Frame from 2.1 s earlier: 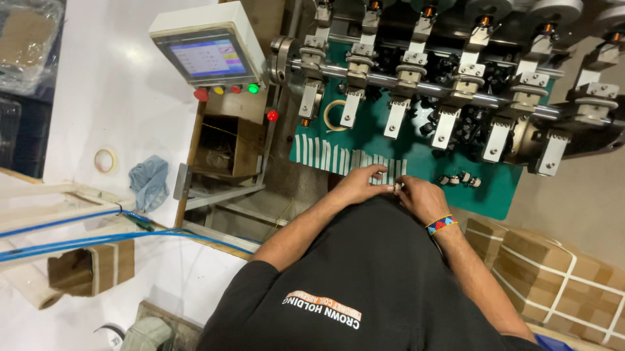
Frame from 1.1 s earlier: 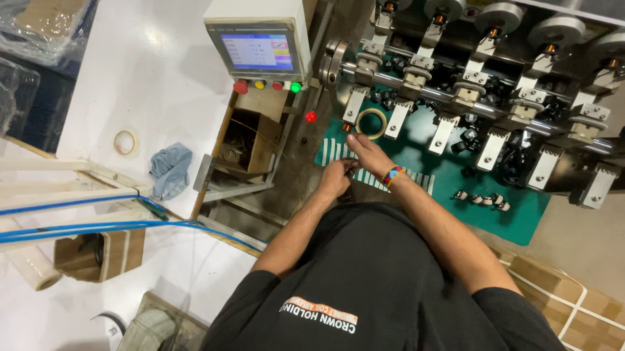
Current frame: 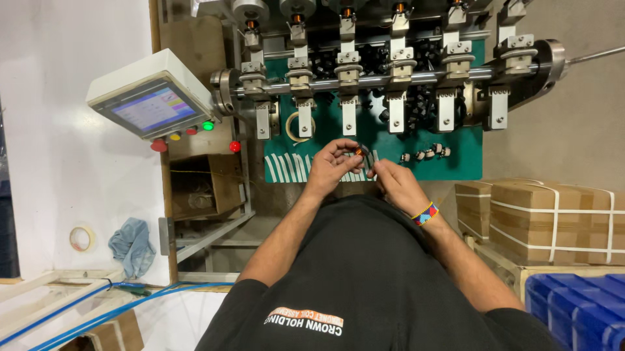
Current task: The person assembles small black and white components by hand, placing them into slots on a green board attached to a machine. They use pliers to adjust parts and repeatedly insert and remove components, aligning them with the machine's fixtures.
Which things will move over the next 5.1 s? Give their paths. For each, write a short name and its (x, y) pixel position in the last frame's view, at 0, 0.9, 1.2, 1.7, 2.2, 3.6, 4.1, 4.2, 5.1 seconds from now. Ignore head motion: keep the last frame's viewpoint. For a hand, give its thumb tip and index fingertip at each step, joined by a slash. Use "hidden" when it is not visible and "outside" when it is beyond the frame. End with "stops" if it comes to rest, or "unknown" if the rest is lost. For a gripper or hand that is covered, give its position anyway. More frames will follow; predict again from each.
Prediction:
copper-wound black bobbin: (360, 153) (353, 158) (327, 161) (334, 168) (372, 172) (349, 172) (371, 179) (377, 180) (406, 157)
white tape strip: (376, 162) (376, 162) (376, 162) (370, 163) (383, 194) (351, 168) hidden hidden hidden
left hand: (359, 160)/(357, 146) (353, 161)/(348, 153) (328, 168)/(321, 159) (337, 176)/(330, 163) (373, 183)/(378, 158) (347, 182)/(346, 150) (373, 180)/(375, 167) (377, 181)/(376, 173) (412, 146)/(402, 103)
right hand: (377, 165)/(370, 178) (351, 184)/(347, 193) (379, 157)/(382, 142) (370, 170)/(372, 168) (377, 170)/(379, 160) (356, 172)/(355, 161) (373, 185)/(372, 174) (380, 186)/(381, 178) (427, 206)/(432, 202)

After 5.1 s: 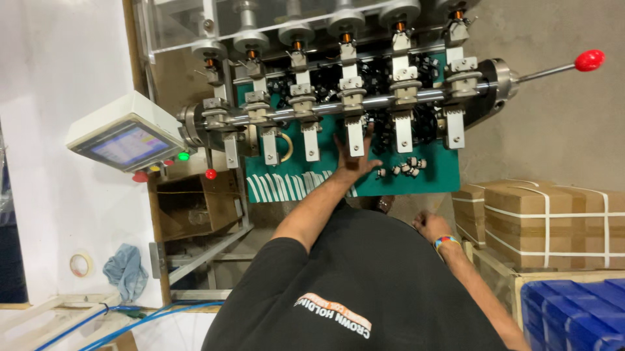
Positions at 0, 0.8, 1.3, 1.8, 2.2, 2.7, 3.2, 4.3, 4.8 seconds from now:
handful of black bobbins: hidden hidden hidden (344, 138) (326, 133) (335, 183) (350, 192) (361, 198) (359, 199)
black plastic bobbin: hidden hidden hidden hidden hidden hidden hidden (387, 185) (435, 160)
left hand: (386, 162)/(372, 120) (370, 134)/(372, 108) (369, 138)/(368, 113) (361, 142)/(360, 121) (347, 133)/(343, 122) (340, 163)/(350, 177) (354, 165)/(367, 178) (367, 173)/(374, 185) (370, 194)/(375, 185)
right hand: (409, 218)/(415, 214) (407, 236)/(411, 238) (402, 239)/(403, 239) (400, 239)/(401, 239) (397, 237)/(398, 238) (380, 198)/(384, 197) (359, 182)/(365, 173) (380, 191)/(384, 177) (440, 163)/(435, 159)

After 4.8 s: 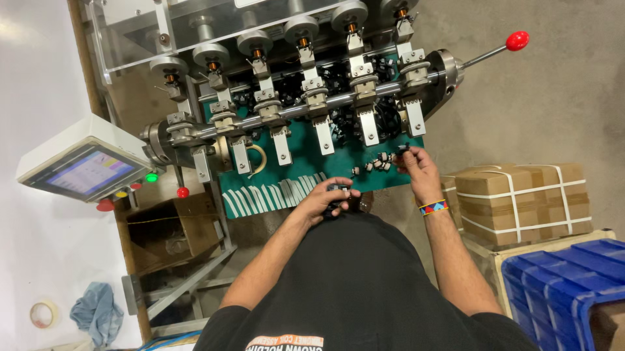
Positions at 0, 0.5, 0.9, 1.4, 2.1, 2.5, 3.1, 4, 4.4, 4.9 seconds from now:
handful of black bobbins: (337, 198) (341, 194) (352, 187) (353, 190) (329, 191) (323, 197) (315, 194) (301, 190) (286, 193) (282, 217)
black plastic bobbin: (402, 150) (416, 141) (412, 140) (418, 141) stops
black plastic bobbin: hidden hidden hidden hidden hidden hidden (335, 185) (330, 159) stops
black plastic bobbin: hidden hidden hidden hidden hidden hidden hidden hidden (292, 191) (299, 168)
left hand: (347, 191)/(350, 183) (346, 177)/(351, 182) (355, 170)/(357, 176) (354, 169)/(359, 177) (338, 189)/(334, 180) (334, 202)/(325, 190) (335, 195)/(334, 170) (310, 195)/(297, 184) (292, 199)/(283, 186) (281, 210)/(286, 207)
right hand: (408, 154)/(403, 151) (417, 144)/(411, 142) (407, 142)/(399, 145) (364, 178)/(363, 172) (385, 153)/(369, 159) (388, 145)/(371, 154) (339, 189)/(337, 188) (336, 167)/(327, 169) (305, 190)/(302, 186) (311, 168)/(312, 167)

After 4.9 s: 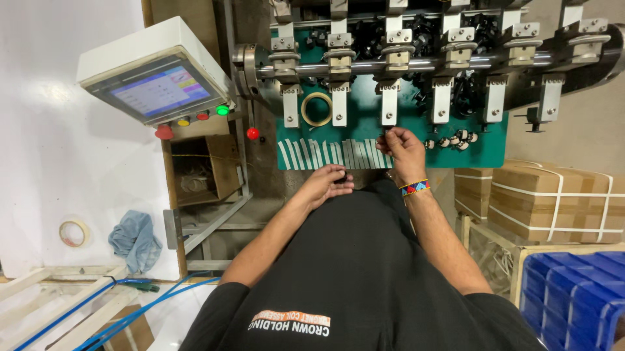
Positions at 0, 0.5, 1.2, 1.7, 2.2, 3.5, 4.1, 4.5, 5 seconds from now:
handful of black bobbins: (341, 178) (340, 155) hidden hidden hidden hidden hidden hidden hidden
black plastic bobbin: hidden hidden hidden hidden (327, 161) (287, 137) (288, 134) (287, 140) (291, 133)
left hand: (342, 171)/(346, 169) (344, 162)/(345, 143) (332, 173)/(327, 160) (329, 174)/(327, 167) (333, 174)/(334, 145) (299, 146)/(300, 135) (300, 146)/(302, 134) (300, 150)/(299, 139) (291, 200)/(290, 205)
right hand: (390, 132)/(387, 132) (354, 151)/(342, 156) (346, 134)/(345, 134) (408, 114)/(422, 98) (339, 155)/(334, 161) (305, 136)/(298, 138) (306, 136)/(301, 140) (306, 147)/(300, 145) (410, 155)/(413, 138)

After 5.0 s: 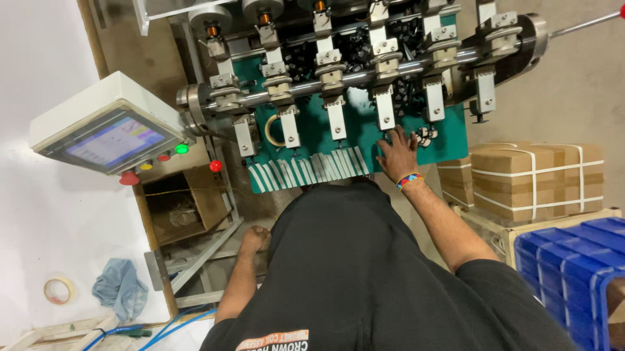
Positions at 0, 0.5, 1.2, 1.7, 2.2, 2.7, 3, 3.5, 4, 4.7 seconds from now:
bunch of white-taped coils: (423, 137) (432, 133) (417, 131) (419, 130) (407, 139) (339, 218) (313, 247) outside outside outside
left hand: (273, 221)/(273, 226) (312, 195)/(306, 196) (327, 232)/(322, 233) (329, 231)/(326, 232) (344, 196)/(340, 192) (315, 201)/(330, 184) (294, 232)/(303, 222) (213, 340)/(203, 349) (198, 331)/(178, 346) (253, 280)/(252, 279)
right hand: (379, 159)/(379, 142) (392, 156)/(394, 138) (401, 149)/(395, 134) (408, 146)/(403, 131) (391, 141)/(388, 133) (329, 216)/(324, 189) (315, 221)/(304, 201) (352, 209)/(354, 198) (326, 176)/(326, 170) (285, 133)/(288, 135)

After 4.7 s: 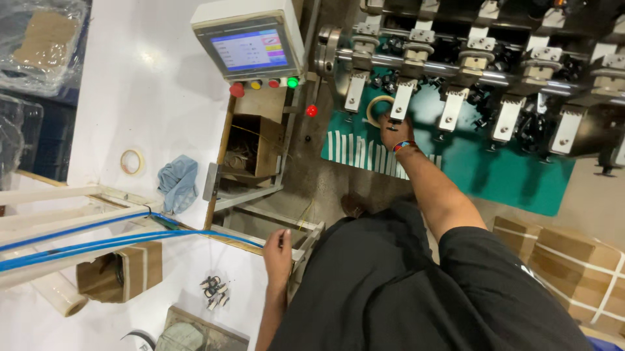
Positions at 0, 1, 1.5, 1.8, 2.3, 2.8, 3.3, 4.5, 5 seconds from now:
roll of masking tape: (382, 111) (476, 222) (486, 215) (473, 217) (465, 218) (459, 215) (463, 213) (459, 208) (448, 210)
white tape strip: hidden (474, 200) (483, 189) (477, 186) (477, 180) stops
left hand: (288, 232)/(286, 231) (486, 191)/(481, 181) (493, 174)/(492, 165) (490, 173)/(489, 161) (469, 217)/(461, 205) (479, 173)/(476, 164) (460, 207)/(456, 195) (467, 172)/(464, 164) (450, 206)/(443, 191)
right hand: (379, 114)/(380, 118) (479, 208)/(464, 220) (491, 195)/(472, 207) (481, 187)/(462, 202) (455, 211)/(455, 209) (461, 189)/(448, 204) (462, 202)/(456, 200) (464, 192)/(446, 201) (437, 203)/(438, 202)

